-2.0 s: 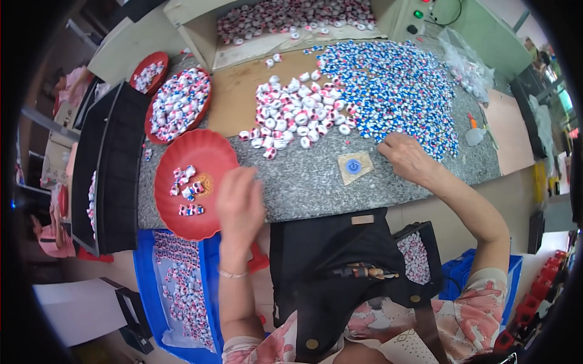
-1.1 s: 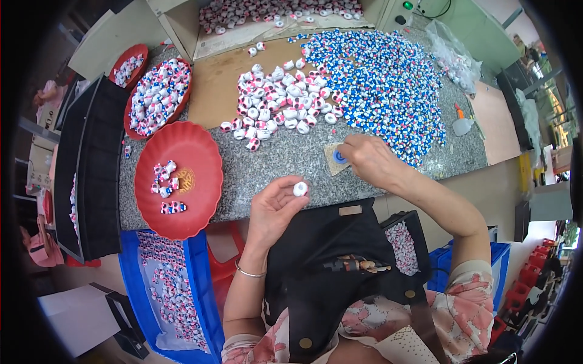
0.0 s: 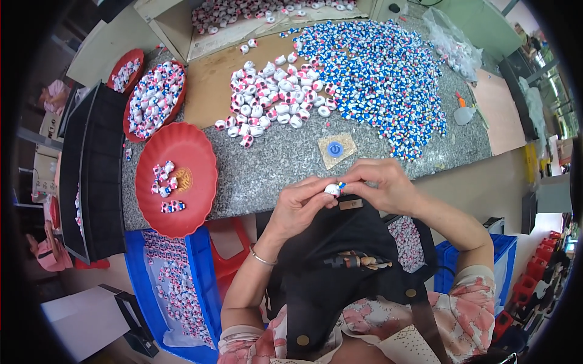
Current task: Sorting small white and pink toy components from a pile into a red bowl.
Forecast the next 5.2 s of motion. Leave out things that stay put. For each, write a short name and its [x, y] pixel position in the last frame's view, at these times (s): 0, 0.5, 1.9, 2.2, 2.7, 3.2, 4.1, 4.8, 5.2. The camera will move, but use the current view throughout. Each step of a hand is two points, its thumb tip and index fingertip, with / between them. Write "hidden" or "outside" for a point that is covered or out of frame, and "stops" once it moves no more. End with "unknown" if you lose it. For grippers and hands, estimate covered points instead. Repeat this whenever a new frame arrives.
small translucent glue bottle: [464, 116] [464, 116] [464, 116] [464, 116] [464, 116] [464, 116] [464, 116] [424, 136] [371, 154]
white and pink toy head: [332, 190] [272, 186] hidden hidden hidden hidden hidden hidden hidden
small blue toy body: [341, 186] [281, 181] hidden hidden hidden hidden hidden hidden hidden
white and pink toy head: hidden hidden [292, 189] [298, 190] [305, 184] [328, 179] [238, 170] [189, 209] [189, 209]
small blue toy body: hidden hidden [373, 152] [340, 150] [336, 150] [336, 171] [242, 163] [209, 197] [192, 215]
left hand: [329, 195]/[336, 178] [270, 192]/[272, 179] [297, 198]/[296, 176] [302, 201]/[300, 179] [306, 194]/[302, 175] [326, 186]/[323, 168] [242, 176]/[243, 160] [247, 189]/[244, 172] [249, 180]/[247, 167]
right hand: [347, 188]/[341, 181] [347, 152]/[343, 146] [375, 155]/[373, 147] [348, 153]/[344, 147] [345, 150]/[342, 147] [339, 174]/[335, 173] [453, 139]/[467, 134] [432, 134]/[418, 125] [368, 166]/[369, 145]

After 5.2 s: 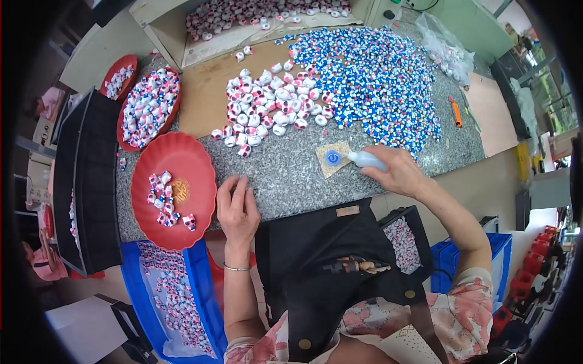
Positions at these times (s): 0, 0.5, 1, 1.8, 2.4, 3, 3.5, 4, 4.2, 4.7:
small translucent glue bottle: [368, 161] [361, 160] [359, 160] [388, 162] [454, 120] stops
white and pink toy head: hidden hidden hidden hidden hidden hidden hidden [320, 155] [299, 182] [293, 192]
small blue toy body: hidden hidden hidden hidden hidden hidden [398, 159] [389, 168] [377, 172] [377, 173]
left hand: [246, 190]/[244, 177] [250, 190]/[247, 179] [250, 190]/[247, 179] [243, 190]/[243, 180] [269, 199]/[271, 185] [396, 163]/[407, 146] [319, 124]/[319, 112] [322, 167]/[324, 143] [307, 191]/[303, 170] [299, 203]/[295, 180]
right hand: [365, 172]/[365, 152] [364, 171]/[361, 152] [362, 172]/[360, 155] [380, 174]/[378, 155] [448, 132]/[462, 123] [404, 120]/[408, 98] [403, 159]/[403, 154] [389, 173]/[385, 165] [380, 174]/[376, 168] [381, 176]/[378, 170]

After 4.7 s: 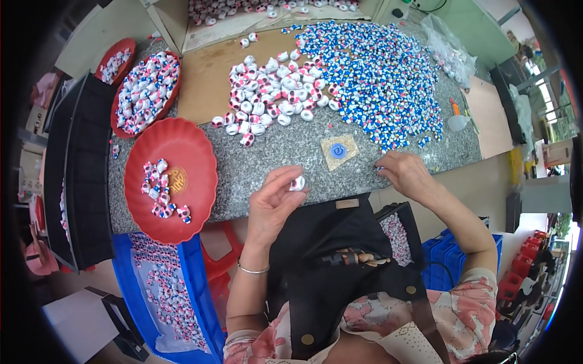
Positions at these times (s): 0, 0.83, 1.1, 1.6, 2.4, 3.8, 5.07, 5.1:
white and pink toy head: [297, 184] [302, 180] [313, 172] [334, 191] hidden hidden hidden hidden
small blue toy body: [380, 168] [338, 151] [340, 153] [344, 191] hidden hidden hidden hidden
white and pink toy head: hidden hidden hidden hidden hidden [299, 180] [277, 192] [259, 191]
small blue toy body: hidden hidden hidden hidden hidden [337, 151] [285, 185] [264, 181]
left hand: [303, 196]/[300, 172] [302, 190]/[300, 171] [317, 182]/[312, 165] [334, 194]/[343, 180] [233, 167]/[231, 155] [304, 191]/[300, 170] [284, 201]/[279, 187] [263, 197]/[257, 185]
right hand: [383, 172]/[381, 166] [354, 153]/[345, 149] [348, 155]/[343, 149] [350, 192]/[344, 185] [390, 157]/[380, 151] [351, 153]/[344, 149] [358, 168]/[355, 165] [367, 156]/[364, 153]

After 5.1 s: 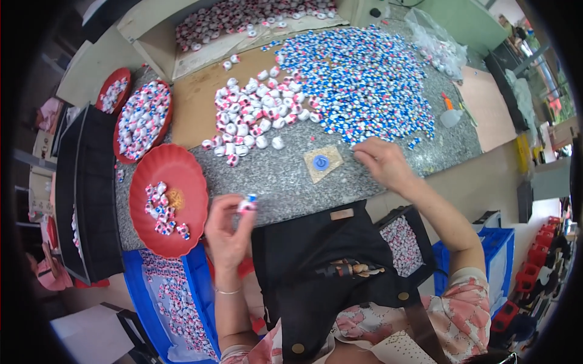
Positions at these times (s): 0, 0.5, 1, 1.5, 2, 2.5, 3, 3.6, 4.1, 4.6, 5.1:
white and pink toy head: [278, 143] [276, 140] [256, 191] [280, 197] [313, 184] [314, 211] [309, 202] [311, 194] [404, 77] hidden hidden
small blue toy body: hidden hidden [366, 168] [324, 161] [324, 178] [321, 211] [316, 198] [320, 190] hidden hidden hidden
left hand: [252, 212]/[245, 201] [269, 156]/[274, 143] [266, 195]/[264, 182] [287, 206]/[280, 186] [314, 192]/[308, 176] [314, 211]/[326, 202] [307, 205]/[317, 189] [307, 196]/[318, 188] [263, 190]/[270, 179] [218, 184]/[224, 174] [255, 202]/[262, 191]
right hand: [352, 165]/[349, 161] [360, 163]/[353, 156] [368, 169]/[365, 163] [337, 161]/[329, 160] [329, 176]/[323, 174] [325, 215]/[319, 209] [319, 202]/[311, 194] [320, 204]/[308, 182] [400, 86]/[397, 75] [408, 12]/[413, 13] [403, 147]/[400, 140]

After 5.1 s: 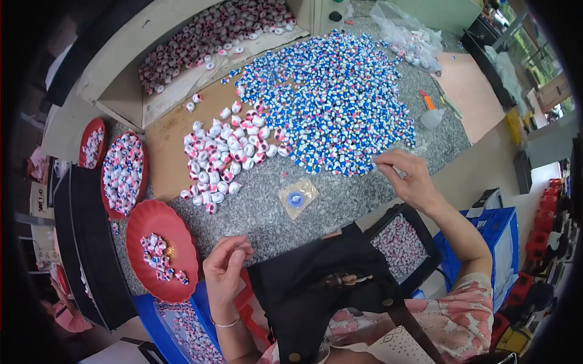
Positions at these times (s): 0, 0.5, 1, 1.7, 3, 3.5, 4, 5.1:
white and pink toy head: hidden hidden hidden [275, 237] [278, 222] [300, 235] [230, 251] hidden
small blue toy body: hidden hidden [349, 193] hidden [299, 198] [305, 233] [237, 243] hidden
left hand: [238, 248]/[243, 236] [236, 228]/[236, 217] [237, 188]/[238, 174] [273, 246]/[271, 226] [284, 230]/[274, 215] [301, 241]/[304, 225] [233, 256]/[230, 243] [272, 246]/[264, 219]
right hand: [382, 168]/[378, 160] [356, 165]/[350, 159] [355, 192]/[349, 188] [357, 195]/[345, 192] [313, 198]/[307, 196] [309, 232]/[303, 226] [323, 188]/[316, 183] [352, 202]/[346, 196]

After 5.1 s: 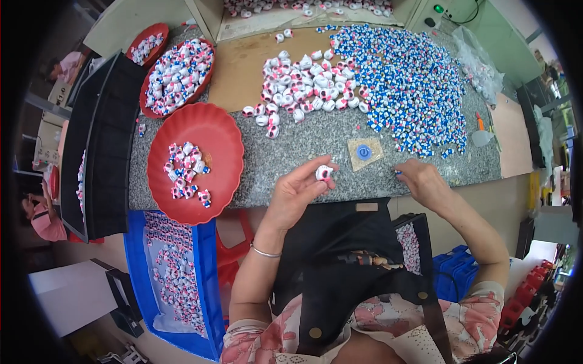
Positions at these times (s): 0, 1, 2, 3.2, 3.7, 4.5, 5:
white and pink toy head: [323, 173] [334, 175] [313, 187] [210, 129] stops
small blue toy body: [398, 172] [363, 152] [325, 185] [216, 133] stops
white and pink toy head: [272, 131] [272, 131] [272, 131] [318, 191] [327, 183] [357, 191] [265, 176]
small blue toy body: hidden hidden hidden [381, 159] [362, 152] [364, 190] [271, 172]
left hand: [327, 188]/[329, 158] [336, 186]/[334, 169] [307, 190]/[313, 177] [323, 199]/[323, 180] [325, 191]/[326, 169] [351, 196]/[361, 182] [267, 184]/[267, 169]
right hand: [401, 177]/[398, 170] [373, 154]/[367, 149] [369, 164]/[362, 159] [387, 161]/[383, 156] [378, 155]/[369, 151] [369, 192]/[364, 185] [394, 160]/[390, 151]

